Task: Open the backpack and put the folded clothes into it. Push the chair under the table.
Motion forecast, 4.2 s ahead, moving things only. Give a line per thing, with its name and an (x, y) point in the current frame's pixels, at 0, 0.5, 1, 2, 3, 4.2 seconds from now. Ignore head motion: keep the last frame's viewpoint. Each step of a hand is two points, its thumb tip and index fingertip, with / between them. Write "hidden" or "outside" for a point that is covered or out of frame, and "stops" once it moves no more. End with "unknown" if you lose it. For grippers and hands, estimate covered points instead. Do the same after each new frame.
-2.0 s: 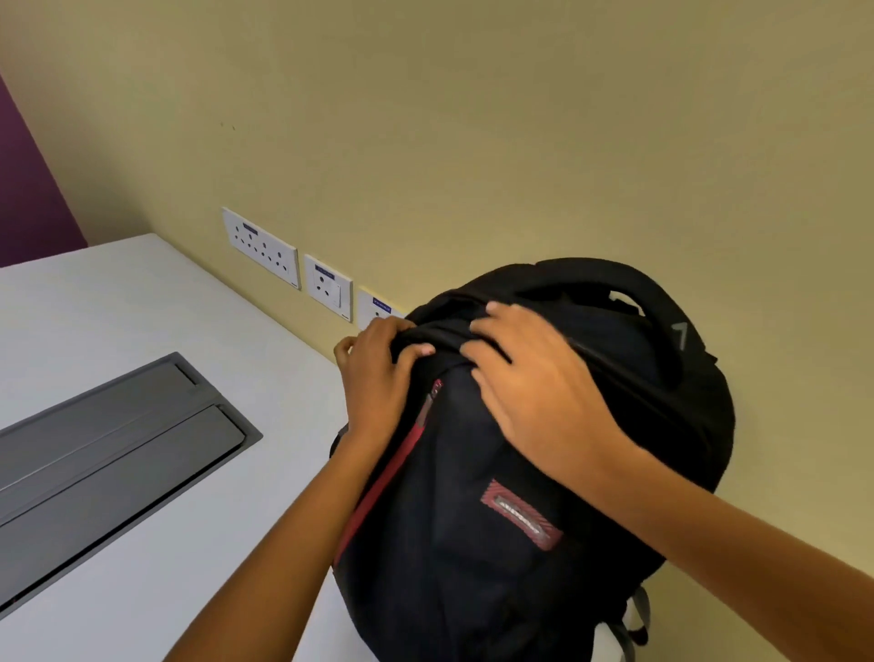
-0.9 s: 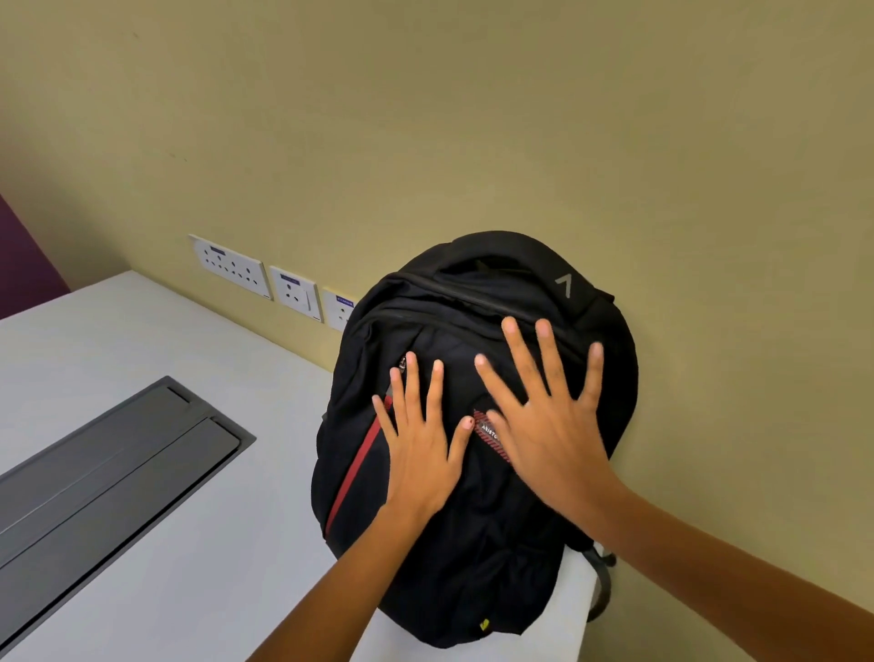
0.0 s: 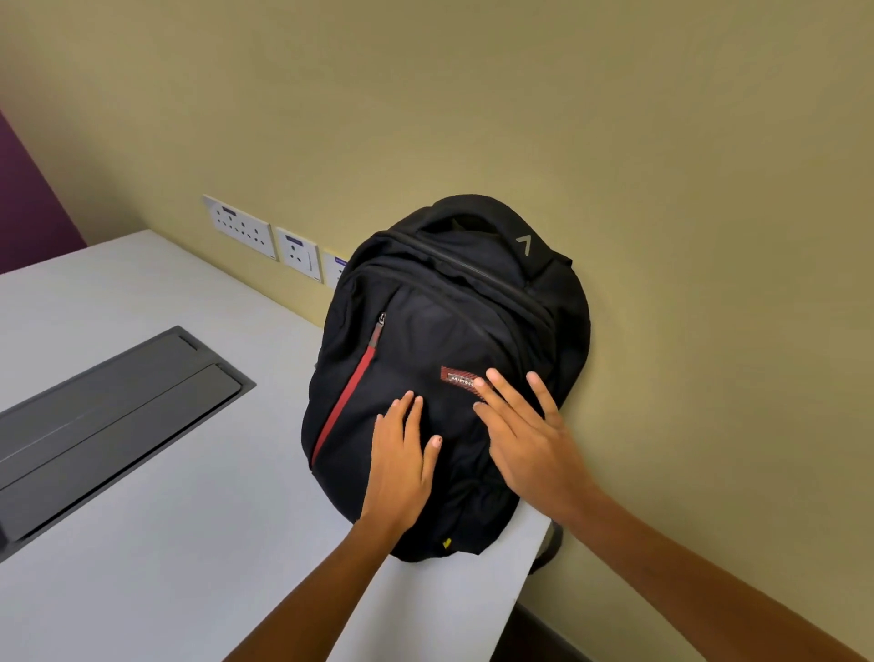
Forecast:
left hand: (436, 431)/(418, 396) (337, 487)/(355, 471) outside unknown
right hand: (496, 420)/(485, 400) (436, 463)/(417, 451) (354, 625)/(309, 604) unknown

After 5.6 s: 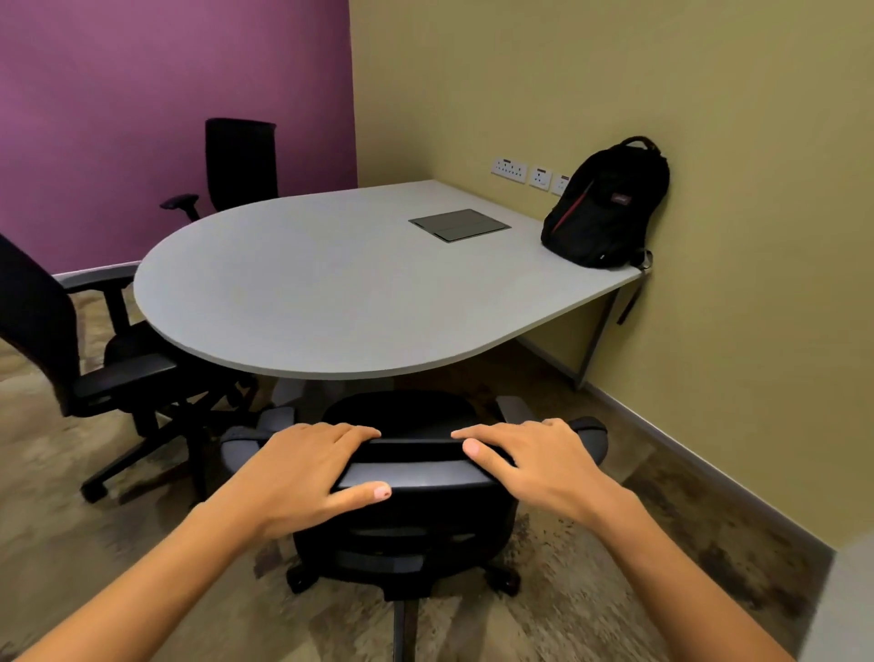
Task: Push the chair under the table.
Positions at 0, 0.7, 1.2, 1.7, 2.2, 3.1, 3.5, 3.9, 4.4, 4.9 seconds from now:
black mesh-back office chair: (407, 505) (416, 522) (440, 558) (497, 588) (551, 570) (590, 492) (601, 454) (622, 430) (634, 403) (629, 373)
left hand: (388, 486)/(390, 416) (406, 519)/(411, 446) (461, 604)/(457, 494) (564, 641)/(532, 547) (686, 638)/(653, 506) (729, 446)/(688, 389) (738, 383)/(691, 350) (756, 347)/(705, 322) (771, 314)/(716, 295) (759, 283)/(706, 278)
right hand: (469, 436)/(452, 425) (496, 475)/(475, 448) (554, 538)/(528, 496) (662, 586)/(629, 561) (753, 550)/(719, 536) (775, 408)/(744, 408) (769, 358)/(742, 363) (773, 326)/(749, 331) (778, 295)/(750, 300) (759, 266)/(738, 272)

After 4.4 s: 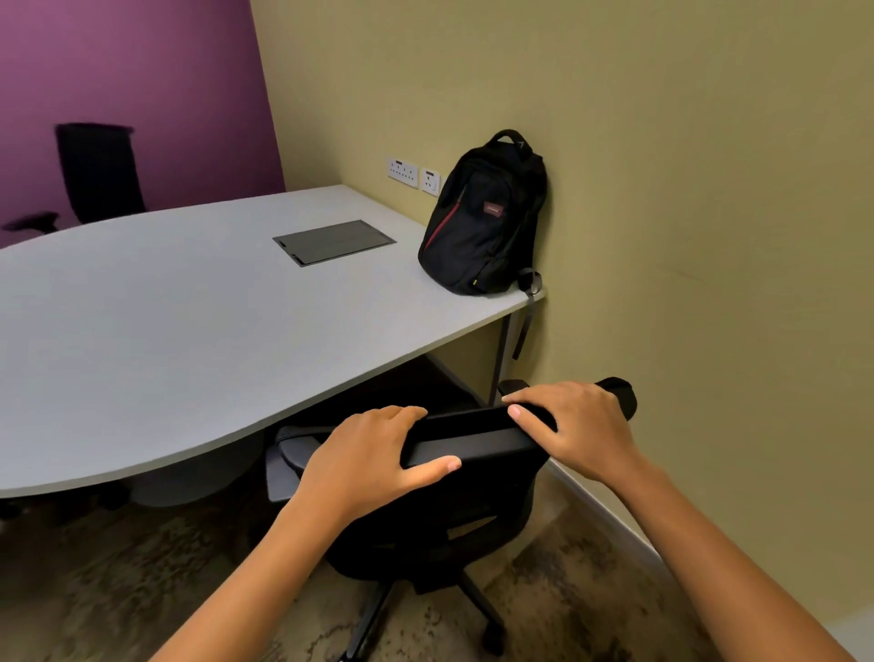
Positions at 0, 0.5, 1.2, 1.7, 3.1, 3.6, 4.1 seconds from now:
black mesh-back office chair: (434, 505) (484, 412) (557, 358) (548, 341) (524, 307) (517, 304) (513, 315)
left hand: (458, 462)/(432, 398) (511, 372)/(472, 349) (571, 324)/(512, 312) (556, 305)/(503, 300) (511, 262)/(472, 267) (515, 254)/(472, 262) (500, 252)/(459, 260)
right hand: (515, 404)/(501, 398) (542, 333)/(527, 335) (576, 291)/(557, 296) (563, 277)/(546, 283) (527, 245)/(511, 253) (525, 240)/(510, 249) (522, 269)/(514, 252)

